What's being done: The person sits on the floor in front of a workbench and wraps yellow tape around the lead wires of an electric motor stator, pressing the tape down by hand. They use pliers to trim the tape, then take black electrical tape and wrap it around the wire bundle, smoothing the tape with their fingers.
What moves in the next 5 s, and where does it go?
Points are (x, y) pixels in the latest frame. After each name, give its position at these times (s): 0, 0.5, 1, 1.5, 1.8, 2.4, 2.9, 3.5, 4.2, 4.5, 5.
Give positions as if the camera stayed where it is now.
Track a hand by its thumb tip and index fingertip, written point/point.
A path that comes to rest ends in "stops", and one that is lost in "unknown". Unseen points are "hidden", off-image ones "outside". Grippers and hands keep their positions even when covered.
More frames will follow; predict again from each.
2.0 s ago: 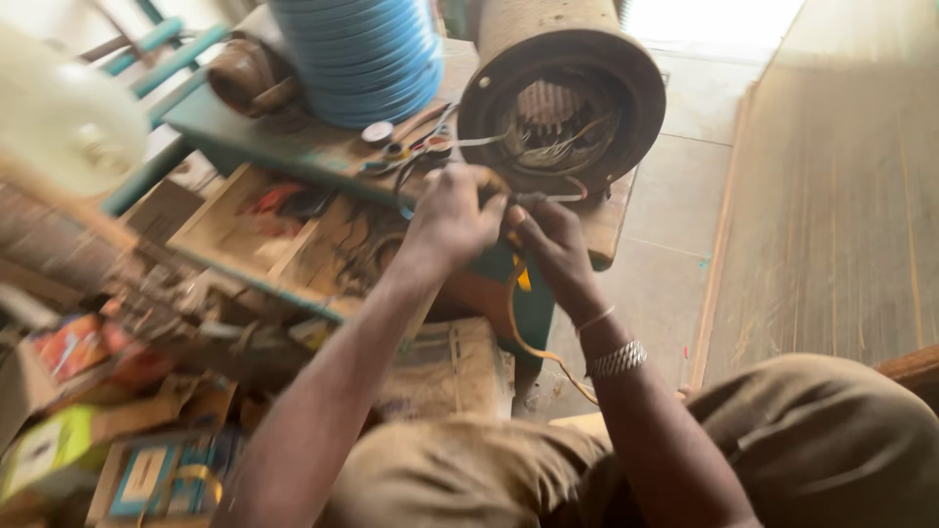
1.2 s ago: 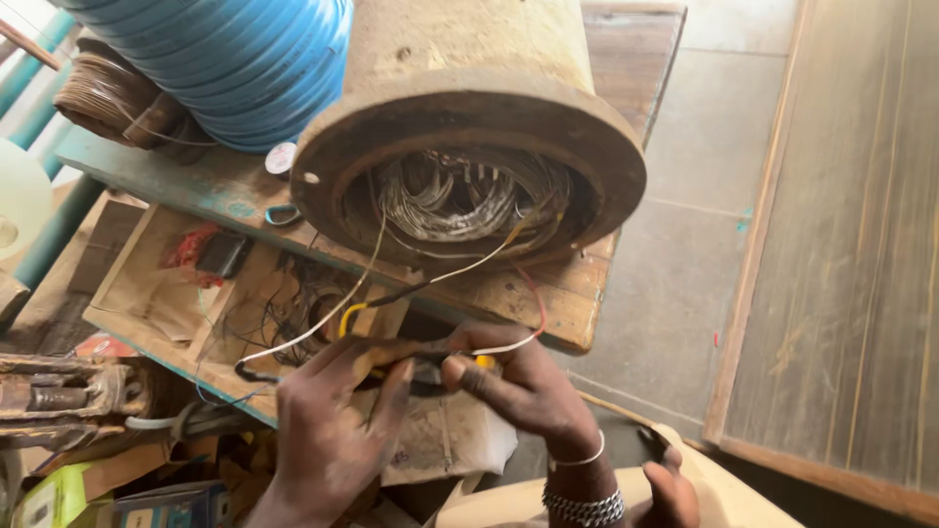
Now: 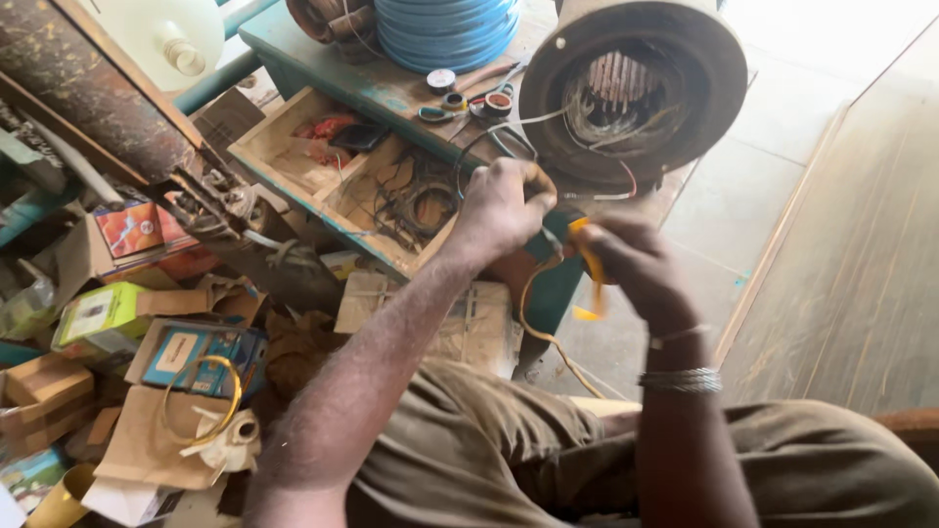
yellow tape strip: (593, 268) (562, 272) (563, 280) (563, 281) (574, 237) (581, 211) (551, 274) (582, 290) (558, 213) (554, 201) (573, 211)
stator lead wire bundle: (550, 198) (548, 214) (549, 212) (546, 207) (546, 194) (532, 174) (548, 197) (539, 175) (542, 196) (540, 189) (539, 185)
left hand: (550, 195)/(547, 192) (544, 222)/(549, 195) (543, 220)/(545, 203) (549, 214)/(546, 206) (548, 200)/(542, 195) (536, 203)/(531, 197) (539, 201)/(541, 194) (537, 185)/(534, 187) (538, 199)/(540, 192) (533, 199)/(535, 191) (541, 189)/(538, 184)
right hand: (587, 230)/(569, 240) (563, 232)/(552, 229) (559, 227)/(551, 219) (559, 231)/(552, 237) (579, 236)/(577, 246) (563, 164)/(551, 175) (550, 218)/(547, 207) (600, 195)/(587, 198) (572, 233)/(574, 221) (545, 220)/(541, 217) (586, 240)/(590, 245)

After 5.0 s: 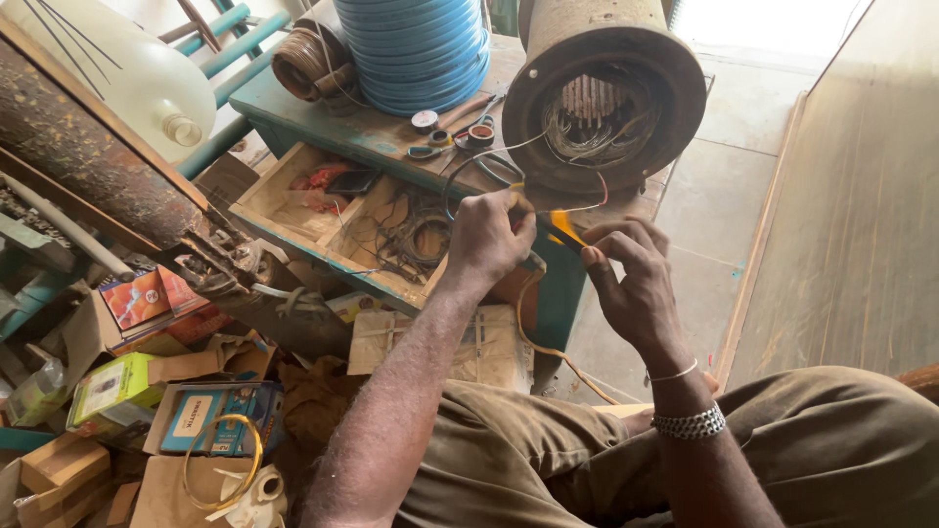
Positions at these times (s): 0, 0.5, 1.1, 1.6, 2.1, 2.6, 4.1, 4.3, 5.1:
yellow tape strip: (566, 229) (595, 301) (562, 235) (543, 227) (585, 291) hidden hidden hidden hidden
left hand: (534, 213)/(530, 209) (526, 223)/(524, 212) (534, 228)/(529, 222) (530, 230)/(528, 223) (518, 213)/(515, 210) (522, 219)/(519, 214) (519, 210)/(518, 201) (528, 213)/(520, 212) (514, 217)/(517, 208)
right hand: (583, 253)/(588, 258) (548, 196)/(547, 202) (634, 191)/(629, 174) (536, 248)/(534, 248) (627, 265)/(638, 266) (541, 234)/(535, 249) (587, 245)/(579, 266) (591, 213)/(580, 230) (565, 180)/(563, 193)

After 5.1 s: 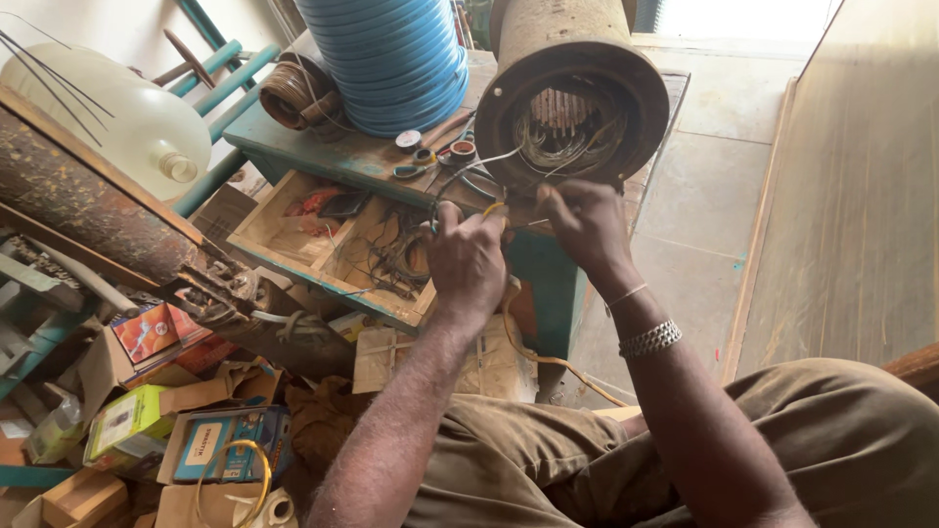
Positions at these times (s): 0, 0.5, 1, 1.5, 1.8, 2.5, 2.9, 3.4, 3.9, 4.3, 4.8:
stator lead wire bundle: (508, 217) (497, 192) (531, 212) (525, 224) (521, 216) (525, 225) (507, 211) (508, 210) (510, 202) (514, 205) (500, 205)
left hand: (496, 230)/(499, 222) (527, 238)/(536, 228) (522, 222)/(522, 218) (516, 232)/(519, 220) (521, 222)/(516, 217) (514, 230)/(518, 221) (505, 216)/(503, 204) (511, 215)/(504, 211) (504, 207)/(502, 197) (506, 212)/(507, 207) (506, 208)/(497, 202)
right hand: (542, 191)/(542, 203) (492, 178)/(503, 182) (549, 213)/(550, 227) (565, 249)/(558, 265) (582, 215)/(571, 231) (531, 240)/(520, 240) (565, 232)/(554, 250) (546, 175)/(541, 185) (558, 228)/(543, 236) (523, 218)/(510, 231) (533, 180)/(523, 189)

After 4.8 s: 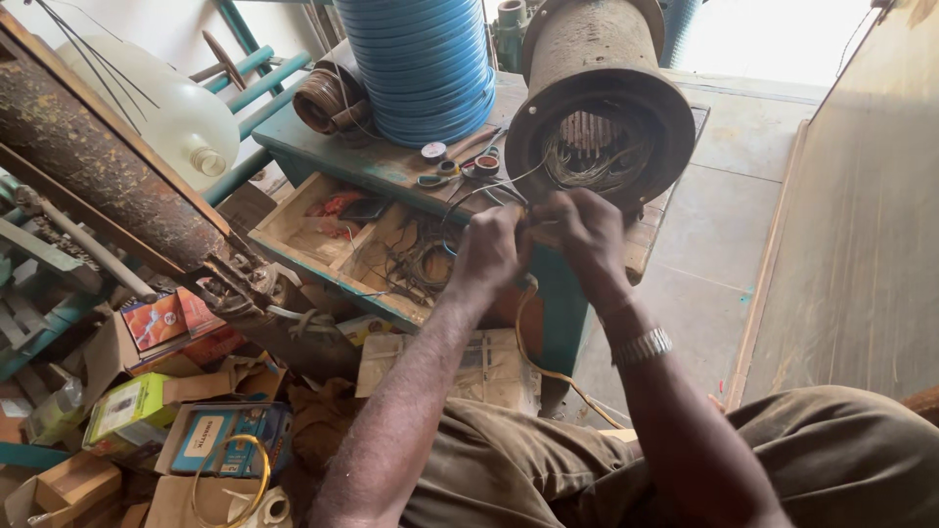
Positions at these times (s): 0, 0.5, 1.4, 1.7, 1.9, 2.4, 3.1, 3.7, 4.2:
left hand: (530, 225)/(521, 219) (529, 232)/(530, 227) (530, 239)/(525, 224) (527, 231)/(524, 230) (522, 237)/(530, 232) (521, 229)/(530, 234) (516, 258)/(506, 262) (527, 263)/(535, 263) (527, 266)/(520, 259)
right hand: (559, 200)/(547, 208) (558, 238)/(548, 242) (521, 207)/(519, 208) (551, 213)/(555, 211) (546, 248)/(544, 231) (521, 246)/(517, 231) (529, 224)/(533, 216) (543, 255)/(537, 235) (538, 238)/(543, 235)

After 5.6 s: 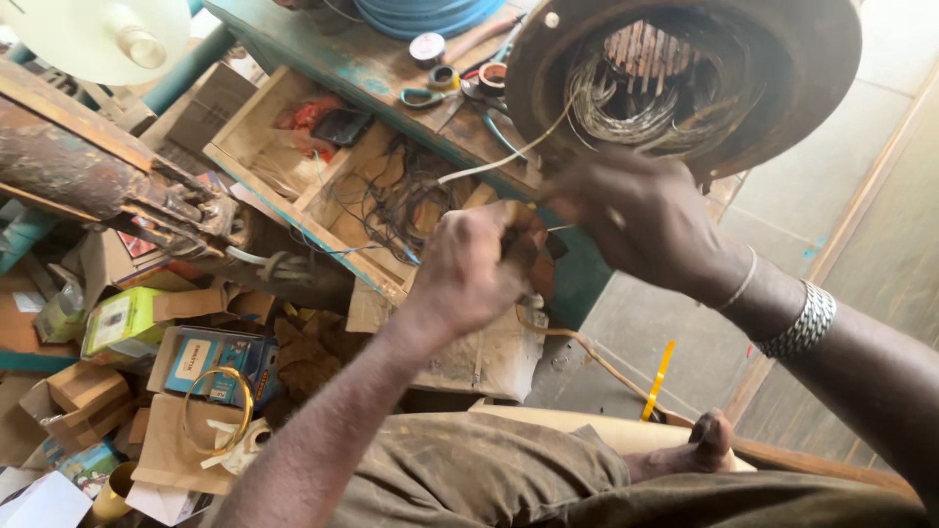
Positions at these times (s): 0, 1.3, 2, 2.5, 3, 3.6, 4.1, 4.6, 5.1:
stator lead wire bundle: (540, 217) (548, 224) (565, 249) stops
green-handled cutting pliers: (496, 120) (496, 120) (496, 120) (496, 120) (496, 120) (484, 78) (432, 199) (601, 254) (631, 222)
yellow-backed black tape roll: (443, 79) (443, 79) (443, 79) (443, 79) (435, 55) (419, 106) (386, 211) (521, 258) (559, 282)
left hand: (533, 239)/(533, 236) (540, 233)/(541, 244) (527, 255)/(517, 229) (436, 77)/(443, 52) (439, 58)/(444, 62) (506, 79)/(481, 86) (450, 180)/(440, 181) (554, 307)/(517, 207) (583, 321)/(552, 253)
right hand: (552, 217)/(548, 196) (556, 311)/(519, 299) (627, 234)/(624, 225) (633, 243)/(632, 236) (646, 251)/(647, 236) (633, 228)/(629, 215) (688, 203)/(642, 226) (566, 322)/(570, 307) (581, 303)/(578, 258)

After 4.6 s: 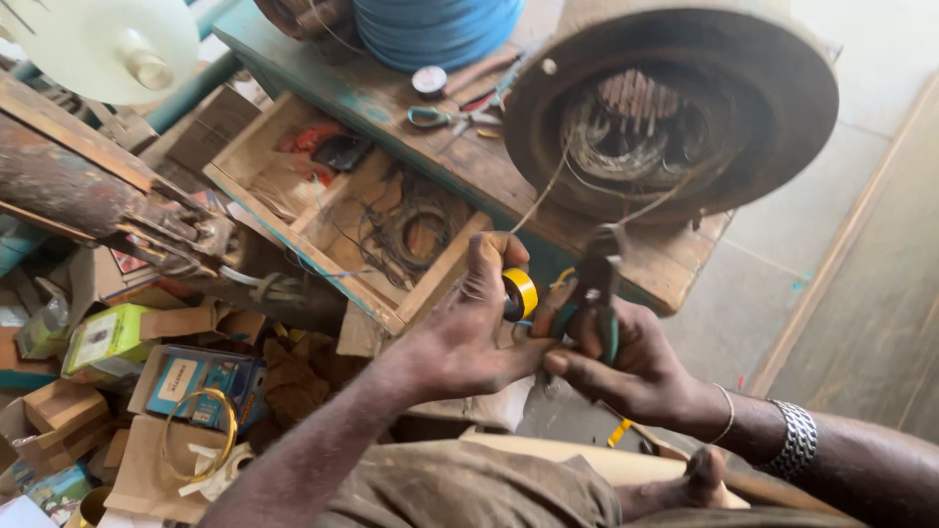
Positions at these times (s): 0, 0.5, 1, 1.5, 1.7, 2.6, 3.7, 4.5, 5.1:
green-handled cutting pliers: (594, 290) (621, 260) (647, 242) (608, 274) (619, 251) (646, 251) (585, 289) (564, 375) (556, 345)
yellow-backed black tape roll: (515, 293) (553, 319) (548, 315) (547, 321) (552, 325) (526, 291) (471, 277) (528, 288) (493, 276)
left hand: (547, 340)/(512, 240) (576, 356)/(545, 288) (579, 368)/(547, 323) (580, 381)/(542, 333) (580, 387)/(546, 336) (549, 318)/(511, 289) (472, 305)/(477, 226) (497, 390)/(541, 301) (475, 351)/(508, 249)
right hand: (559, 356)/(563, 341) (574, 337)/(572, 293) (580, 324)/(586, 305) (571, 346)/(586, 323) (576, 351)/(583, 307) (589, 323)/(595, 320) (599, 352)/(550, 309) (629, 440)/(515, 360) (564, 397)/(564, 360)

